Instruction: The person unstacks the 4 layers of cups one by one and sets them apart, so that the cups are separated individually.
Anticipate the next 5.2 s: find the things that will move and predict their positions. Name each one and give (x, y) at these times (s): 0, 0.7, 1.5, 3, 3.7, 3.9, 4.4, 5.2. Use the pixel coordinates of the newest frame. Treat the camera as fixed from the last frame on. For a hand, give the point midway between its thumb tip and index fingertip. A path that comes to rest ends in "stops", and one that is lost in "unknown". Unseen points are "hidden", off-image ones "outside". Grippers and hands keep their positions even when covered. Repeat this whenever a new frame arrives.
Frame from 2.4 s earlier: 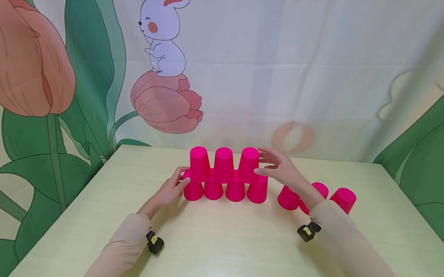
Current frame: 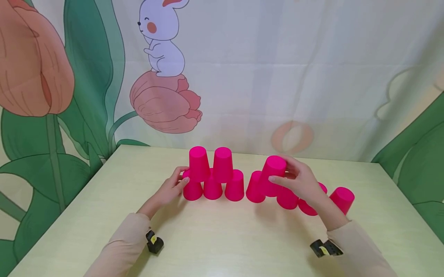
pink plastic cup: (272, 175) (292, 187) (324, 186) (384, 187) (382, 200) (380, 204) (373, 210) (372, 206)
right hand: (267, 165) (286, 174) (319, 172) (372, 176) (370, 191) (366, 193) (363, 198) (369, 181)

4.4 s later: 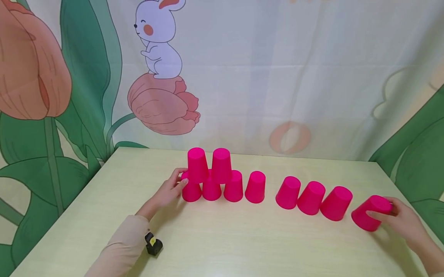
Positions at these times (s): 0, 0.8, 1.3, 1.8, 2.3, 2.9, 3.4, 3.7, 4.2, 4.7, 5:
right hand: (361, 199) (367, 183) (354, 174) (331, 171) (305, 170) (275, 173) (256, 169) (247, 163) (234, 155) (225, 154) (221, 155)

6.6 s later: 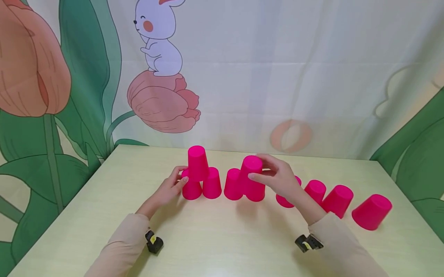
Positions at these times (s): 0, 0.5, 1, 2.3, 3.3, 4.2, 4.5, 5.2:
pink plastic cup: (250, 175) (267, 180) (281, 193) (287, 206) stops
right hand: (248, 164) (263, 170) (278, 181) (287, 186) (251, 169) (220, 156) (214, 155) (199, 155)

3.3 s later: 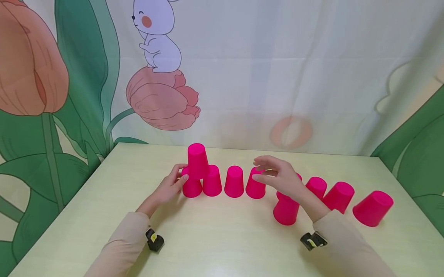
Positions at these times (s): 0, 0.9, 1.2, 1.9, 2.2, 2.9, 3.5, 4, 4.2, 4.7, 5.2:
pink plastic cup: (198, 160) (198, 160) (198, 160) (198, 160) (198, 160) (210, 161) (227, 165) (243, 171) (251, 174) (271, 180) (297, 184)
right hand: (252, 166) (220, 153) (214, 152) (199, 152) (199, 152) (210, 153) (227, 156) (242, 161) (250, 164) (270, 169) (295, 172)

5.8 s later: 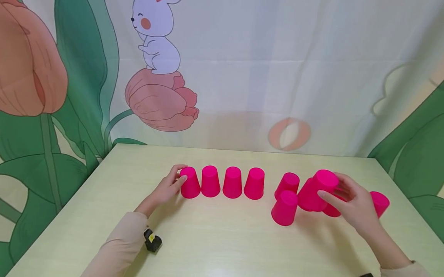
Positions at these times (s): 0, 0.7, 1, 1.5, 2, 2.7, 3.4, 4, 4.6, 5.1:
pink plastic cup: (319, 190) (312, 209) (309, 213) stops
pink plastic cup: (255, 183) (255, 183) (255, 183) (255, 183) (255, 183) (255, 183) (253, 183) (256, 177) (266, 174) (282, 170)
right hand: (316, 179) (309, 195) (305, 200) (312, 190) (287, 176) (256, 169) (253, 171) (258, 164) (268, 159) (286, 158)

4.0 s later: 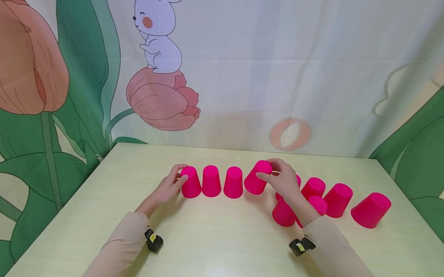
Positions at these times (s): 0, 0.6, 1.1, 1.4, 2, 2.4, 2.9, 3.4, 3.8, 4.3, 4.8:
pink plastic cup: (257, 177) (267, 174) (283, 170) (296, 171) (323, 176) (342, 183) (352, 199) (342, 214) (337, 219) stops
right hand: (259, 164) (269, 159) (287, 159) (299, 158) (323, 163) (339, 170) (347, 183) (337, 196) (331, 203) (332, 188) (307, 182)

